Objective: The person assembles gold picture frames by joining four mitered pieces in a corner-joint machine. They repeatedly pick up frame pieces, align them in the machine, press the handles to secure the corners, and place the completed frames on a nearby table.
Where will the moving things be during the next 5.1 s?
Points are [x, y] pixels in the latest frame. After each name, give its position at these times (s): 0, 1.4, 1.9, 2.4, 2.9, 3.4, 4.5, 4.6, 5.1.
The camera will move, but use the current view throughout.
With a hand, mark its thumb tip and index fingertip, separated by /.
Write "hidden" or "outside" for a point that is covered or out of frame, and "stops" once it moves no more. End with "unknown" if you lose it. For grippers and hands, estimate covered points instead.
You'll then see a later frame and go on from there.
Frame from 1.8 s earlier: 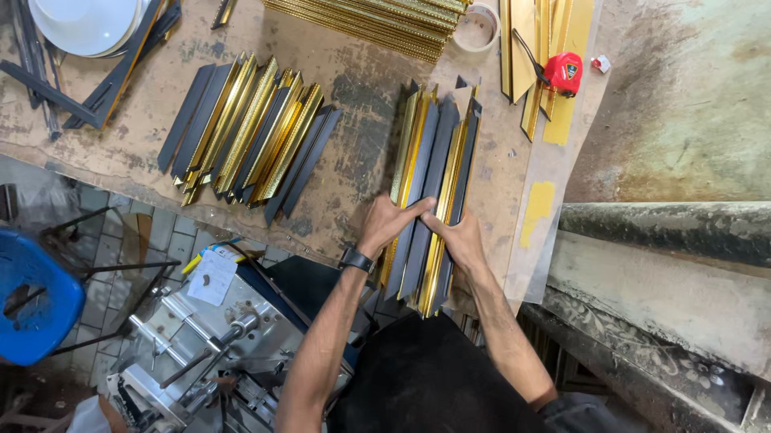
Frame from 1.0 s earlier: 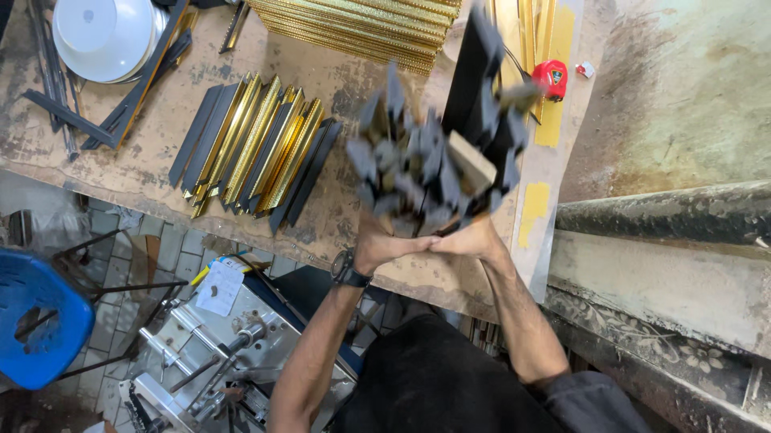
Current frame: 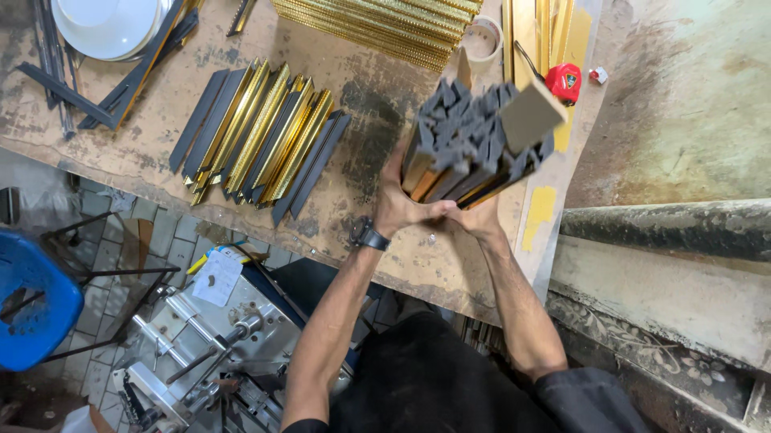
bundle of long gold and black frame pieces: [472, 147] [452, 200] [456, 188] stops
pile of short gold and black frame pieces: [258, 138] [258, 138] [258, 138] [258, 138] [258, 138] [258, 138] [258, 138] [254, 117] [276, 123]
flat beige strip: [530, 117] [477, 93] [479, 145] [549, 36] [579, 63] [532, 85] stops
left hand: [450, 206]/[421, 137] [429, 197]/[381, 176] [431, 200]/[386, 175] [430, 198]/[385, 174] [431, 198]/[386, 174] [440, 204]/[391, 174] [195, 92]/[183, 91] [187, 89]/[166, 93] [256, 113]/[228, 105]
right hand: [440, 207]/[455, 166] [513, 122]/[527, 111] [484, 47]/[488, 56] outside [652, 126]/[641, 123] [533, 176]/[546, 165] [459, 179]/[456, 168] [401, 172]/[400, 160] [279, 146]/[326, 120]

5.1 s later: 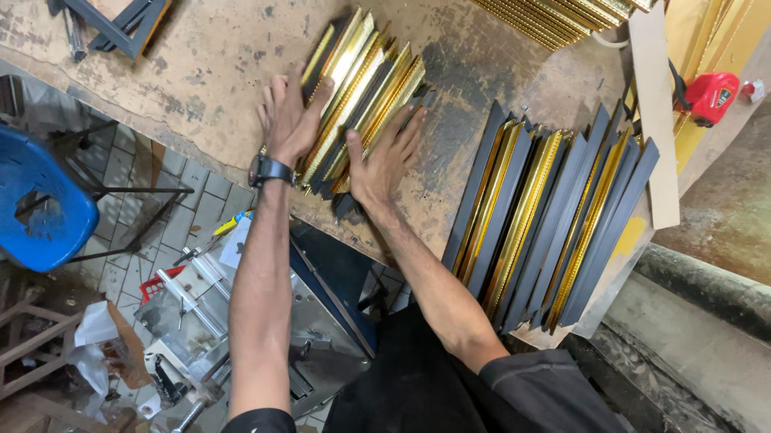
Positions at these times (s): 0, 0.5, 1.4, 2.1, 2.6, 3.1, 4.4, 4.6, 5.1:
pile of short gold and black frame pieces: [355, 106] [345, 107] [328, 106] stops
long gold frame piece: hidden hidden [639, 228] [624, 241] [669, 236] [399, 352] [393, 283] [385, 269] [401, 278]
short gold frame piece: hidden hidden [405, 165] [403, 134] [370, 159] [273, 389] [254, 353] [252, 353] [260, 366]
left hand: [333, 87]/[297, 65] [326, 88]/[295, 61] [523, 249]/[501, 198] [393, 177]/[375, 151] [352, 181]/[344, 178] [278, 413]/[267, 401] [266, 358]/[252, 353] [266, 358]/[250, 353] [269, 368]/[257, 361]
right hand: [352, 134]/[409, 109] [332, 121]/[386, 99] [621, 238]/[652, 222] [643, 230]/[634, 220] [675, 248]/[691, 226] [372, 397]/[357, 387] [327, 306]/[311, 302] [320, 312]/[308, 306] [322, 323]/[306, 319]

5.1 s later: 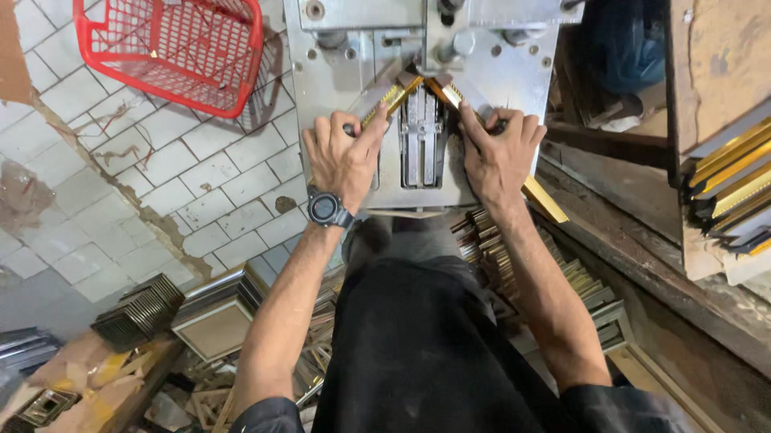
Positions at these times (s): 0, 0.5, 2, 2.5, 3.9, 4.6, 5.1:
long gold frame piece: [496, 150] [496, 151] outside stops
long gold frame piece: hidden hidden outside outside [507, 133] [524, 151] [530, 149]
short gold frame piece: hidden hidden outside [686, 14] [396, 98] [406, 113] [405, 107]
left hand: [379, 126]/[386, 101] [381, 125]/[386, 101] outside [671, 58]/[678, 8] [397, 117]/[392, 97] [405, 125]/[408, 108] [404, 122]/[404, 108]
right hand: [466, 118]/[465, 97] [470, 123]/[461, 98] outside outside [477, 109]/[476, 89] [485, 121]/[488, 106] [486, 119]/[491, 101]

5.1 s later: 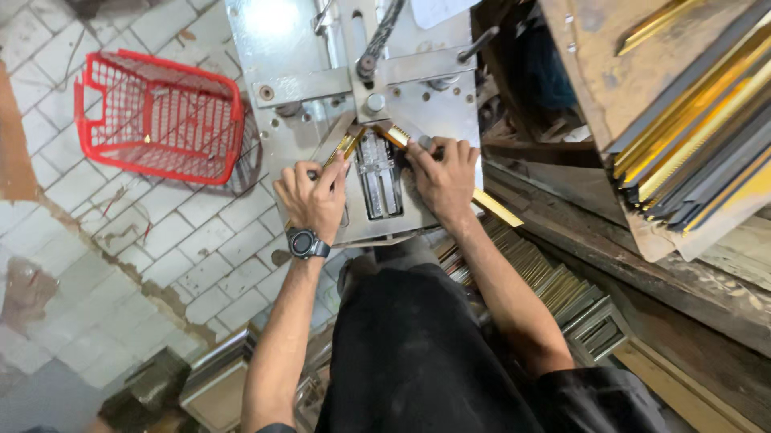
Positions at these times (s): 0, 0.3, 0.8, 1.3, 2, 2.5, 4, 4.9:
long gold frame piece: [657, 24] [657, 24] [657, 24] [588, 47] [493, 236] [438, 261] [444, 268] [405, 273]
short gold frame piece: hidden hidden outside outside [614, 111] [435, 143] [461, 163] [437, 237]
long gold frame piece: [452, 177] [447, 167] [395, 229] [369, 215] [326, 192] [339, 183] [350, 206] [344, 189]
short gold frame piece: [340, 156] [343, 164] hidden hidden [320, 310] [337, 288] [350, 301] [293, 282]
left hand: [341, 169]/[339, 157] [344, 179]/[334, 174] [363, 206]/[368, 190] unknown
right hand: [410, 157]/[411, 142] [442, 185]/[452, 142] [565, 130]/[582, 99] outside [612, 148]/[625, 121] [447, 155]/[445, 139] [452, 167]/[440, 146] [385, 198]/[379, 168]

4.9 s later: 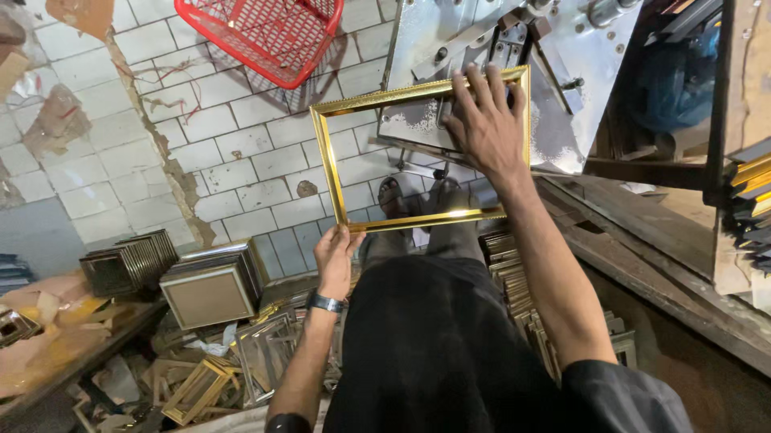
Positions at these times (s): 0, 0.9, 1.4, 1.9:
long gold frame piece: [428, 219] [499, 273] [482, 239] [501, 240]
short gold frame piece: [525, 135] [559, 197] [544, 149] [547, 116]
long gold frame piece: [419, 93] [450, 145] [421, 134] [437, 123]
short gold frame piece: [329, 168] [403, 215] [365, 221] [397, 237]
left hand: [348, 226]/[354, 223] [361, 160]/[356, 149] [532, 78]/[521, 80] [456, 126]/[461, 106]
right hand: [458, 115]/[469, 76] [541, 244]/[559, 230] [483, 248]/[484, 256] [546, 138]/[554, 117]

